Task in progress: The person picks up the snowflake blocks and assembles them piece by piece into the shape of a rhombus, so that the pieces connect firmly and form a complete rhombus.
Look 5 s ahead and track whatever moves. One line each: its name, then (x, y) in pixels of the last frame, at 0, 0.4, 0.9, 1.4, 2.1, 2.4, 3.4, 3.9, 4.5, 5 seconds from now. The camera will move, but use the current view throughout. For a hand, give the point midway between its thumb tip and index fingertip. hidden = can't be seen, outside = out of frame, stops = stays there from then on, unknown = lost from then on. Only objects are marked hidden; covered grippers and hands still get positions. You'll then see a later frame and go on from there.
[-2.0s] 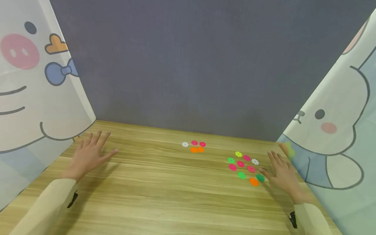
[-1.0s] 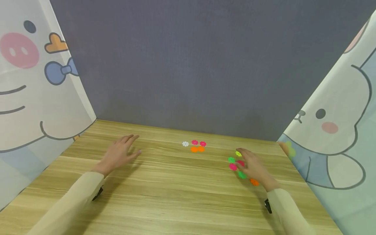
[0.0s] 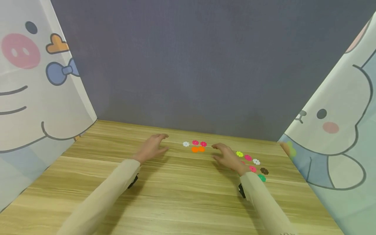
left hand: (166, 144) (178, 143) (184, 143) (184, 145) (185, 145) (186, 145) (185, 147) (185, 148) (183, 148) (180, 147)
right hand: (212, 153) (204, 151) (198, 149) (195, 151) (193, 152) stops

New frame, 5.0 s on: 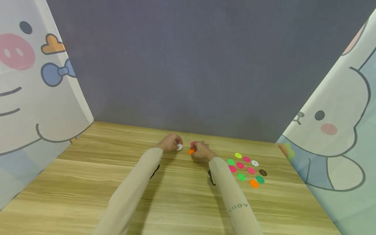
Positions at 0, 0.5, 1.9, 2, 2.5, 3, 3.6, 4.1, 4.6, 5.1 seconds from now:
white snowflake block: (179, 147) (178, 147) (182, 155) (182, 156) (183, 157) (181, 159) (179, 160) stops
orange snowflake block: (192, 152) (193, 152) (191, 154) (190, 154) (190, 155) (189, 157) (186, 158) stops
left hand: (178, 149) (178, 148) (180, 156) (181, 156) (181, 157) (181, 159) (179, 160) stops
right hand: (190, 155) (193, 154) (192, 157) (191, 157) (190, 158) (189, 160) (186, 161) stops

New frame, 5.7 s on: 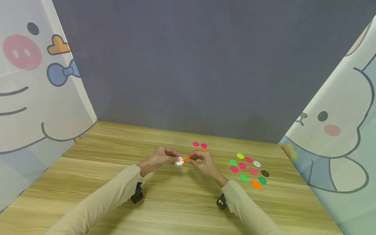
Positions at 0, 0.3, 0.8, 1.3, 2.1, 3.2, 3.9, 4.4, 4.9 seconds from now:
right hand: (186, 163) (188, 161) (188, 160) (186, 162) (186, 162) (204, 154) stops

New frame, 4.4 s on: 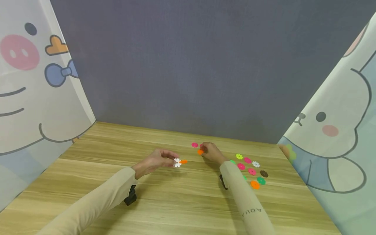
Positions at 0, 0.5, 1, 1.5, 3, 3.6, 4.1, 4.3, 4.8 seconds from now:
orange snowflake block: (200, 152) (201, 152) (202, 152) (201, 155) (192, 160) (189, 160) stops
right hand: (201, 154) (201, 155) (202, 152) (201, 155) (192, 162) (190, 162) (189, 162) (190, 162) (196, 155)

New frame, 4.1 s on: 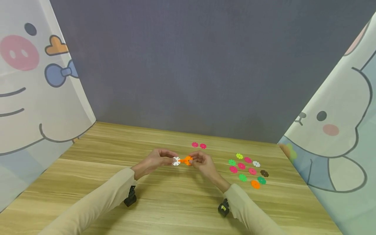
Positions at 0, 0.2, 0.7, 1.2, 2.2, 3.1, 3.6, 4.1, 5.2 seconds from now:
pink snowflake block: (195, 145) (195, 145) (195, 145) (195, 145) (195, 145) (195, 145) (196, 146) (197, 146) (197, 159)
right hand: (189, 162) (190, 161) (196, 155) (196, 149) (195, 148) (194, 147) (195, 148) (196, 147) (197, 161)

